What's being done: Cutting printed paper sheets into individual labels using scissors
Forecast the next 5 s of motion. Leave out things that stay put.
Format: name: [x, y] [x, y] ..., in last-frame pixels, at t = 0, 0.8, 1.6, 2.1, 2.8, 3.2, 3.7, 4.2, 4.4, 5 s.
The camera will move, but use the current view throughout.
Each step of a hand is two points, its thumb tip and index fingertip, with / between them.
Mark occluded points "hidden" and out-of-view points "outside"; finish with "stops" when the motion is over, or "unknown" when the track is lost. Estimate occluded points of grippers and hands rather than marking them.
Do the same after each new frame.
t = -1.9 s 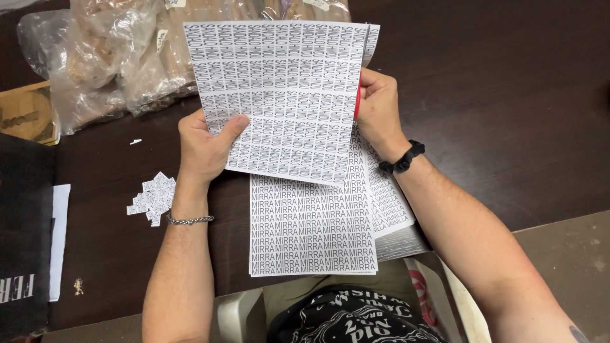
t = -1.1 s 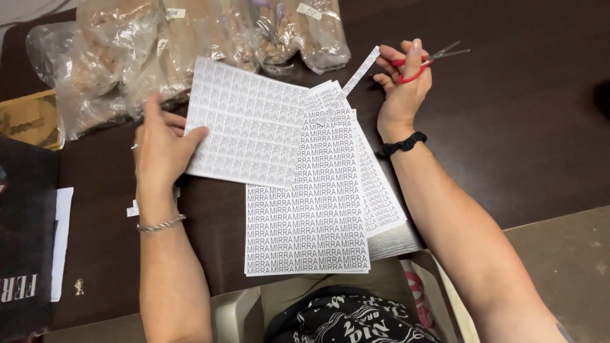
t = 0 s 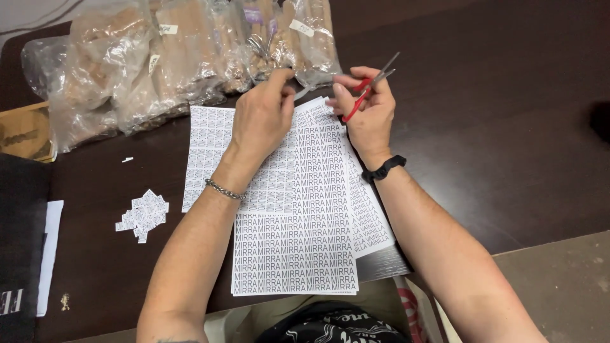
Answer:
red-handled scissors: [371, 86] [361, 79] [352, 86] [316, 116] [315, 114] [315, 115] [322, 109] [361, 78] [343, 85] [309, 118]
printed label strip: [319, 85] [338, 84] [270, 112] [263, 85] [267, 97] [268, 98] [251, 99] [278, 88] [266, 76] [267, 79]
left hand: [289, 98]/[295, 79] [329, 111]/[316, 99] [296, 118]/[294, 121] [281, 75]/[281, 78] [299, 87]/[300, 90] [297, 89]/[298, 90] [295, 83]/[297, 87] [300, 93]/[296, 95] [280, 80]/[285, 84] [283, 78]/[292, 80]
right hand: [335, 87]/[353, 72] [333, 88]/[347, 78] [321, 103]/[330, 85] [295, 140]/[293, 118] [293, 135]/[293, 122] [291, 135]/[293, 125] [294, 124]/[295, 116] [329, 89]/[341, 76] [311, 100]/[317, 88] [288, 139]/[287, 126]

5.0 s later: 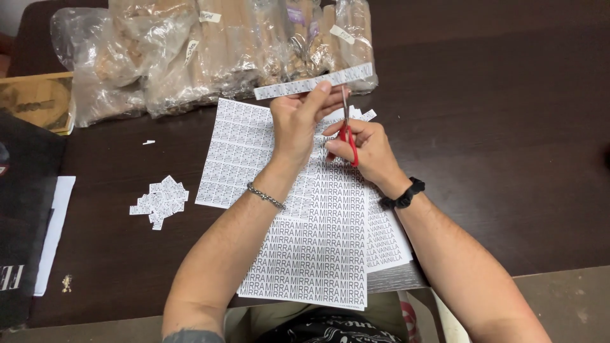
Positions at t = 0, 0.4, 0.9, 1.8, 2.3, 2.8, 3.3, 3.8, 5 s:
red-handled scissors: [347, 128] [353, 123] [353, 122] [373, 105] [350, 122] [355, 120] [401, 96] [355, 122] [387, 124]
printed label strip: [314, 83] [324, 92] [325, 93] [309, 75] [336, 93] [323, 96] [336, 90] [354, 90] hidden
left hand: [332, 85]/[337, 88] [343, 93]/[346, 100] [342, 94]/[342, 100] [312, 81]/[318, 80] [344, 93]/[348, 102] [342, 95]/[344, 100] [325, 92]/[328, 95] [343, 93]/[347, 97] [167, 200]/[128, 234]
right hand: [323, 145]/[322, 131] [324, 136]/[328, 133] [327, 137]/[330, 133] [346, 114]/[348, 106] [318, 132]/[325, 136] [328, 131]/[330, 128] [364, 100]/[375, 91] [322, 131]/[329, 132] [409, 136]/[356, 151]

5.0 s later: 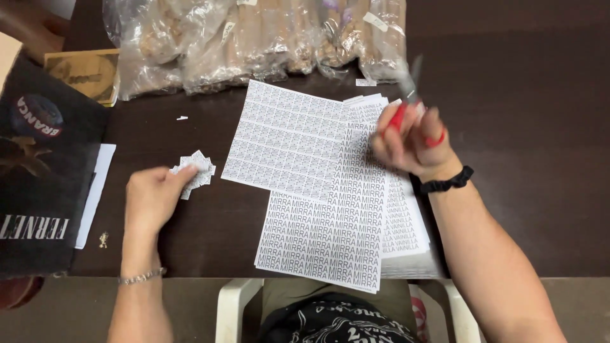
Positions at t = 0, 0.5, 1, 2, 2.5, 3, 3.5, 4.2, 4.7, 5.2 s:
red-handled scissors: [413, 103] [471, 137] [435, 237] [528, 270] [548, 286] [579, 274] [577, 296] [568, 291] [573, 290] [575, 298]
Sandalo Hindu label sheet: [289, 141] [285, 143] [283, 148] [440, 245] [460, 247] [488, 228] [486, 244] [477, 242] [483, 240] [484, 241]
left hand: [196, 168]/[160, 195] [262, 151]/[229, 113] [251, 134]/[242, 124] [385, 203]/[376, 194] [377, 122]/[372, 87] [265, 177]/[244, 145] [361, 119]/[366, 102] [352, 118]/[354, 101] [266, 123]/[269, 127] [348, 173]/[340, 170]
right hand: [435, 115]/[380, 129] [439, 151]/[431, 126] [393, 254]/[403, 206] [479, 268]/[514, 250] [498, 275]/[537, 258] [528, 254]/[578, 246] [527, 274]/[572, 269] [518, 271]/[561, 260] [522, 270]/[567, 264] [523, 276]/[571, 270]

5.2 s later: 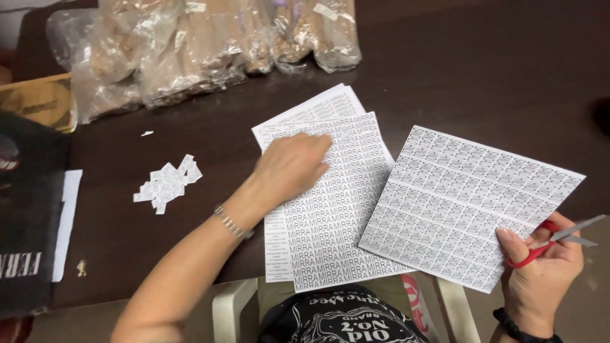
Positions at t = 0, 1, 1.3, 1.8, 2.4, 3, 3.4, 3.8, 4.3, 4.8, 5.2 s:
red-handled scissors: [550, 241] [480, 200] [421, 177] [460, 208] [361, 248] [360, 237] stops
Sandalo Hindu label sheet: [462, 206] [389, 203] [332, 189] [326, 169] [267, 130] [263, 143] [262, 144] [263, 144] [264, 144] [266, 145] [279, 160]
left hand: [323, 162]/[315, 160] [179, 173]/[181, 174] [254, 224]/[268, 201] [291, 205]/[295, 184] [246, 175]/[224, 188] [245, 189]/[231, 171] [246, 191]/[231, 171] [246, 193]/[231, 170] [245, 195]/[229, 171] [246, 198]/[228, 171] [250, 202]/[232, 174]
right hand: [502, 230]/[543, 216] [435, 206]/[461, 178] [379, 191]/[401, 156] [418, 212]/[431, 182] [338, 274]/[336, 248] [334, 259]/[335, 235] [334, 259]/[334, 235] [334, 258]/[333, 236] [331, 260]/[332, 240] stops

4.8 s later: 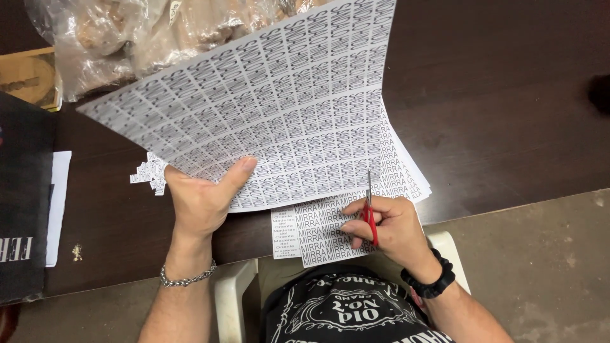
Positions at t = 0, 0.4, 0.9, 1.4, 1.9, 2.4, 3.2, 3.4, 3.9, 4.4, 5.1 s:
red-handled scissors: [370, 210] [372, 209] [370, 208] [375, 207] [375, 209] [377, 207] [381, 204] [381, 204] [384, 202] [388, 197] [387, 194]
Sandalo Hindu label sheet: [274, 119] [287, 135] [287, 136] [295, 146] [294, 147] [298, 154] [306, 163] [305, 164] [309, 171] [311, 177] [314, 184]
printed label strip: hidden hidden hidden hidden hidden hidden [387, 204] [386, 203] [392, 212] [399, 217] [398, 217]
left hand: [254, 173]/[235, 146] [259, 178]/[239, 148] [260, 181]/[240, 149] [263, 185]/[243, 150] [262, 184]/[250, 156] [267, 192]/[254, 161] [273, 198]/[263, 168] [273, 200]/[265, 169] [275, 205]/[268, 177] [280, 212]/[274, 187] [282, 218]/[278, 195]
right hand: [341, 229]/[342, 217] [344, 229]/[343, 219] [343, 226]/[342, 217] [347, 225]/[349, 220] [344, 224]/[345, 218] [343, 225]/[348, 217] [342, 222]/[349, 211] [343, 219]/[348, 206] [343, 214]/[353, 213] [355, 211]/[361, 211] [352, 211]/[362, 206]

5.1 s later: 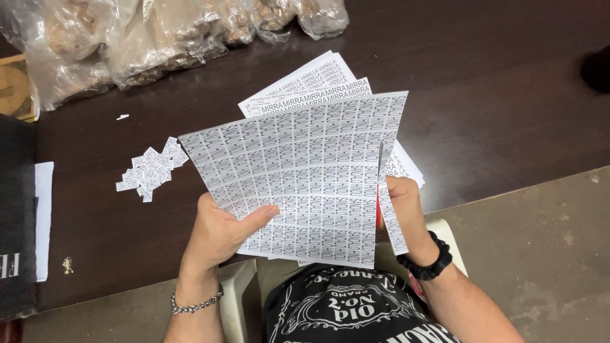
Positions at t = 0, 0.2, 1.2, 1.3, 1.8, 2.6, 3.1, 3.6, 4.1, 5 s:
red-handled scissors: [378, 187] [379, 186] [378, 187] [377, 186] [376, 186] [378, 182] [376, 179] [356, 134] [343, 139] [269, 170]
Sandalo Hindu label sheet: [303, 181] [299, 177] [298, 182] [299, 187] [297, 188] [297, 202] [294, 205] [253, 160] [234, 134] [234, 134]
printed label strip: [390, 210] [388, 209] [393, 211] [391, 213] [388, 212] [389, 213] [386, 203] [368, 158] [353, 152] [190, 245]
left hand: [272, 218]/[266, 194] [269, 218]/[263, 196] [257, 184]/[252, 191] [257, 184]/[253, 191] [260, 185]/[254, 192] [267, 189]/[259, 196] [270, 189]/[261, 198] [221, 145]/[214, 150] [363, 211]/[355, 214] [171, 270]/[179, 270]
right hand: [343, 206]/[353, 200] [341, 205]/[351, 198] [347, 202]/[360, 205] [349, 206]/[362, 205] [342, 206]/[352, 201] [345, 200]/[358, 200] [341, 194]/[356, 194] [330, 146]/[336, 155] [313, 147]/[317, 149] [238, 206]/[239, 173]

